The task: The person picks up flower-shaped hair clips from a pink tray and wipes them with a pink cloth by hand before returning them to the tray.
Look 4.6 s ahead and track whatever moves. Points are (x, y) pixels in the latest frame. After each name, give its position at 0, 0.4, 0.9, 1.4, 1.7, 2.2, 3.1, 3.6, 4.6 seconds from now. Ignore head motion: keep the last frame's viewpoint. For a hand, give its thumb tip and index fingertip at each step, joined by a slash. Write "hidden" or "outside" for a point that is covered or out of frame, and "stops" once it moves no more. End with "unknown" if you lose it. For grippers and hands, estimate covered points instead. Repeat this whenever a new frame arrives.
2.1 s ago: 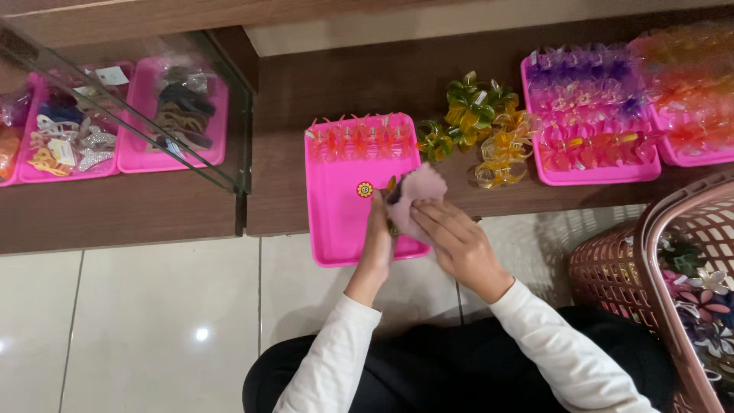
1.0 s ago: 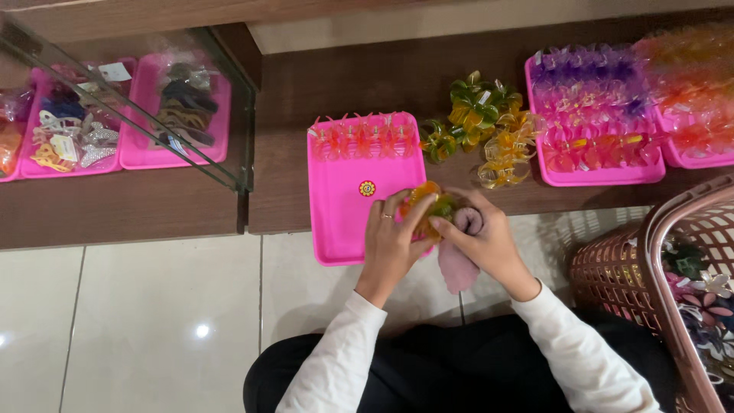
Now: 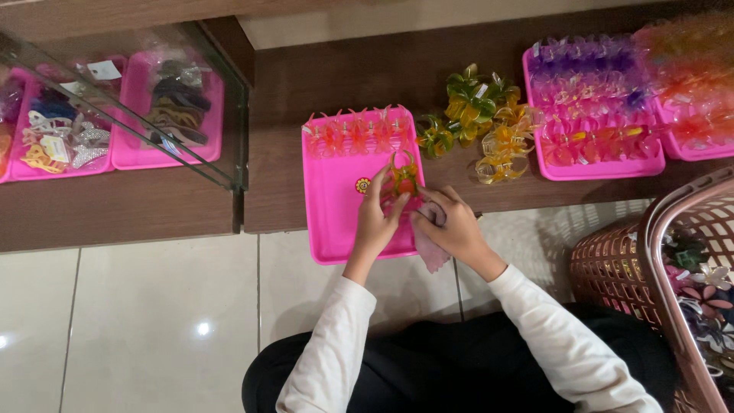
pink cloth: (431, 237) (478, 181) (476, 222) (473, 265) (511, 192) (437, 203) (436, 228) (420, 206) (422, 197)
green and yellow flower hair clip: (434, 134) (434, 134) (435, 136) (435, 214) (411, 211) (405, 217) (395, 213) stops
left hand: (408, 194)/(388, 162) (395, 192)/(378, 170) (382, 189)/(369, 172) (422, 198)/(431, 174) (403, 195)/(400, 185) (400, 195)/(406, 190) (362, 177)/(392, 176) (383, 187)/(396, 182) (373, 186)/(397, 182)
right hand: (413, 217)/(418, 190) (464, 177)/(480, 171) (445, 151)/(457, 149) (467, 214)/(469, 227) (508, 200)/(540, 162) (415, 236)/(407, 220) (451, 233)/(473, 245) (420, 234)/(413, 218) (425, 225)/(413, 216)

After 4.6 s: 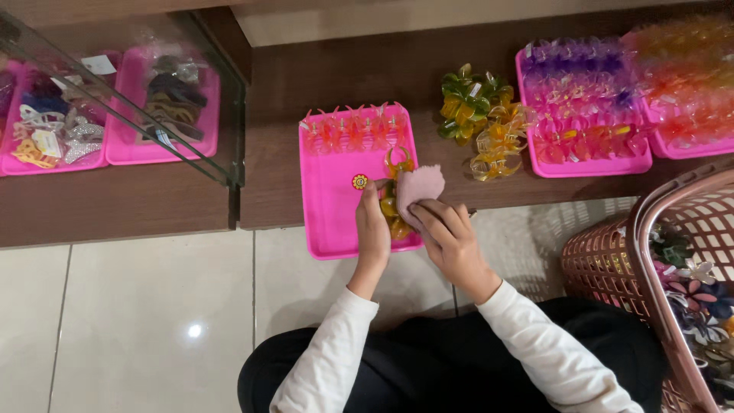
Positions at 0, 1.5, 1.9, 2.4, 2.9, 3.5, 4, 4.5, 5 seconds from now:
pink cloth: (419, 192) (428, 192) (451, 197) (430, 213) (380, 241) (400, 241) (400, 239) (407, 237) (460, 170)
green and yellow flower hair clip: (393, 211) (403, 210) (407, 205) (382, 198) (370, 195) (368, 181) (363, 177) (376, 170) (372, 166)
left hand: (370, 182)/(394, 178) (387, 188)/(392, 178) (377, 182)/(398, 180) (354, 181)/(357, 173) (352, 177)/(356, 184) (371, 188)/(362, 174) (366, 184)/(356, 173) (385, 188)/(368, 162) (375, 182)/(354, 164)
right hand: (422, 219)/(410, 210) (399, 229)/(412, 199) (460, 201)/(455, 203) (438, 215)/(428, 219) (363, 223)/(392, 216) (392, 219)/(402, 202) (396, 212)/(407, 199) (403, 208)/(408, 193) (451, 131)/(473, 95)

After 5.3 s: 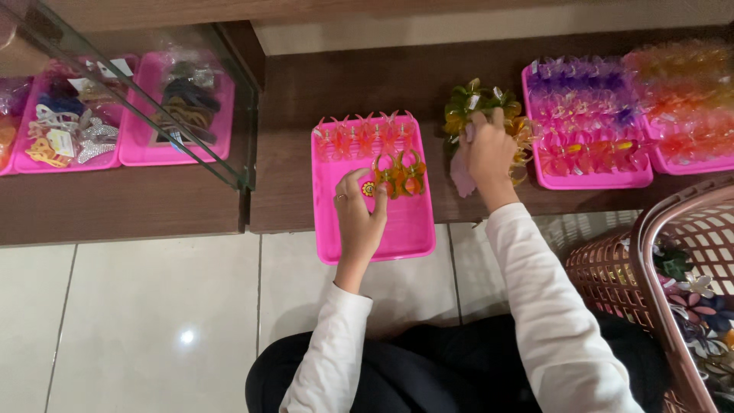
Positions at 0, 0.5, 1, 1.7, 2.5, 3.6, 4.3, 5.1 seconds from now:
pink cloth: (462, 170) (459, 238) (526, 192) (467, 204) (426, 245) (438, 209) (428, 216) (443, 198)
green and yellow flower hair clip: (470, 111) (420, 184) (414, 214) (412, 226) (399, 210) (410, 225) (408, 210) (423, 232)
left hand: (381, 188)/(367, 172) (393, 177)/(394, 167) (388, 184)/(404, 174) (398, 192)/(410, 192) (372, 190)/(379, 204) (391, 194)/(389, 175) (388, 202)/(396, 208) (387, 192)/(427, 202)
right hand: (466, 138)/(475, 122) (444, 203)/(448, 185) (534, 192)/(563, 168) (474, 216)/(466, 203) (429, 256)/(412, 245) (436, 239)/(429, 222) (432, 245)/(416, 232) (454, 214)/(433, 194)

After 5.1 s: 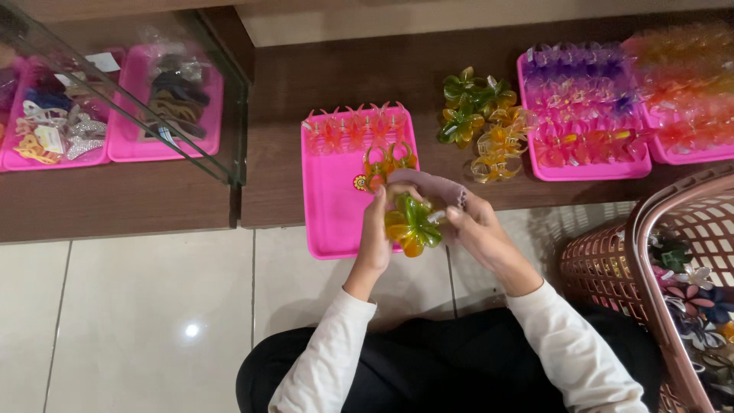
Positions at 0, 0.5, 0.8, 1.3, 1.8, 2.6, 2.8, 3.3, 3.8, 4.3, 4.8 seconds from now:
pink cloth: (434, 189) (470, 187) (435, 202) (431, 209) (447, 187) (461, 194) (436, 198) (450, 204) (424, 199) (443, 207) (436, 211)
green and yellow flower hair clip: (412, 224) (448, 186) (411, 180) (412, 187) (411, 193) (398, 189) (402, 187) (390, 192) (395, 193) (341, 177) (349, 171)
left hand: (376, 183)/(418, 194) (398, 190)/(404, 183) (402, 198)/(399, 171) (392, 189)/(399, 175) (396, 188)/(405, 174) (369, 183)/(382, 180) (386, 188)/(394, 182) (373, 192)/(374, 180) (383, 193)/(386, 182) (354, 170)/(330, 169) (357, 178)/(340, 168)
right hand: (444, 205)/(424, 185) (446, 203)/(478, 184) (417, 229)/(432, 205) (431, 225)/(420, 213) (449, 205)/(439, 185) (479, 201)/(471, 169) (427, 224)/(415, 209) (459, 210)/(458, 212) (428, 222)/(409, 216) (461, 203)/(443, 198) (448, 203)/(438, 203)

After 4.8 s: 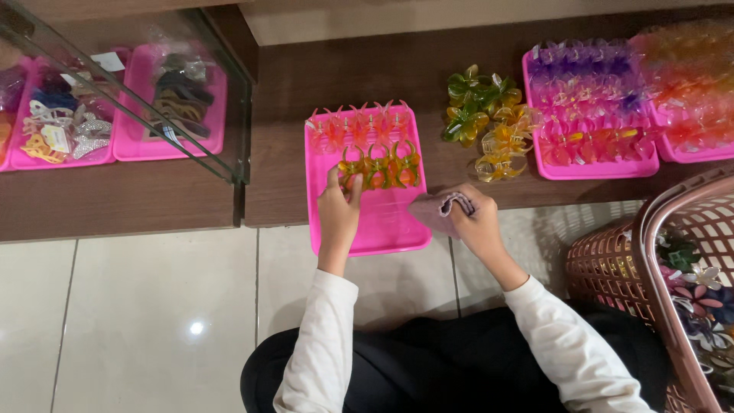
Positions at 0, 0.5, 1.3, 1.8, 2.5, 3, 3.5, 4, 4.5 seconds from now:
pink cloth: (439, 210) (452, 192) (443, 154) (462, 249) (535, 189) (449, 209) (420, 210) (422, 203) (430, 222)
green and yellow flower hair clip: (466, 120) (466, 120) (459, 119) (450, 201) (426, 208) (418, 220) (391, 205) (389, 207) (413, 204)
left hand: (361, 177)/(343, 166) (363, 178)/(346, 173) (342, 169)/(319, 162) (446, 202)/(450, 191) (405, 190)/(420, 185) (406, 196)/(419, 191) (370, 185)/(386, 182) (367, 185)/(380, 184) (394, 199)/(412, 199)
right hand: (452, 202)/(441, 202) (438, 177)/(468, 168) (441, 154)/(451, 116) (440, 235)/(449, 182) (534, 179)/(560, 180) (458, 215)/(450, 195) (441, 238)/(416, 213) (425, 240)/(407, 225) (423, 230)/(425, 217)

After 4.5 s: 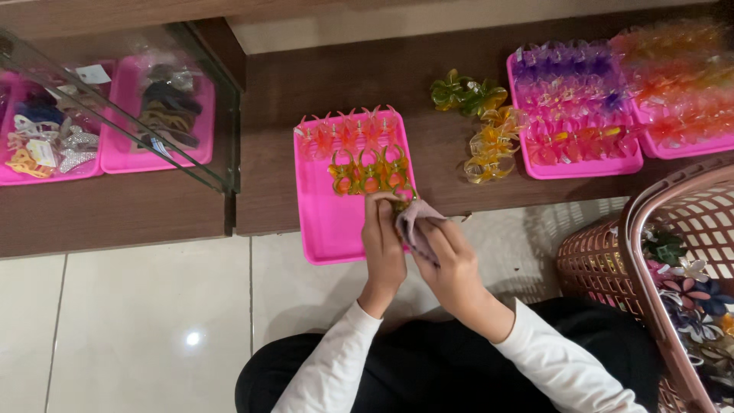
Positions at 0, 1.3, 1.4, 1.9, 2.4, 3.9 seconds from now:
pink cloth: (420, 226) (413, 212) (444, 213) (424, 194) (408, 232) (367, 263)
green and yellow flower hair clip: (401, 209) (393, 216) (408, 225) (393, 225) (376, 207) (301, 192)
left hand: (382, 204)/(401, 203) (369, 197)/(390, 202) (387, 197)/(405, 206) (385, 199)/(399, 200) (349, 192)/(362, 192) (311, 175)/(300, 188)
right hand: (413, 234)/(414, 221) (422, 225)/(416, 216) (446, 215)/(456, 215) (429, 233)/(422, 216) (403, 240)/(397, 229) (340, 242)/(337, 221)

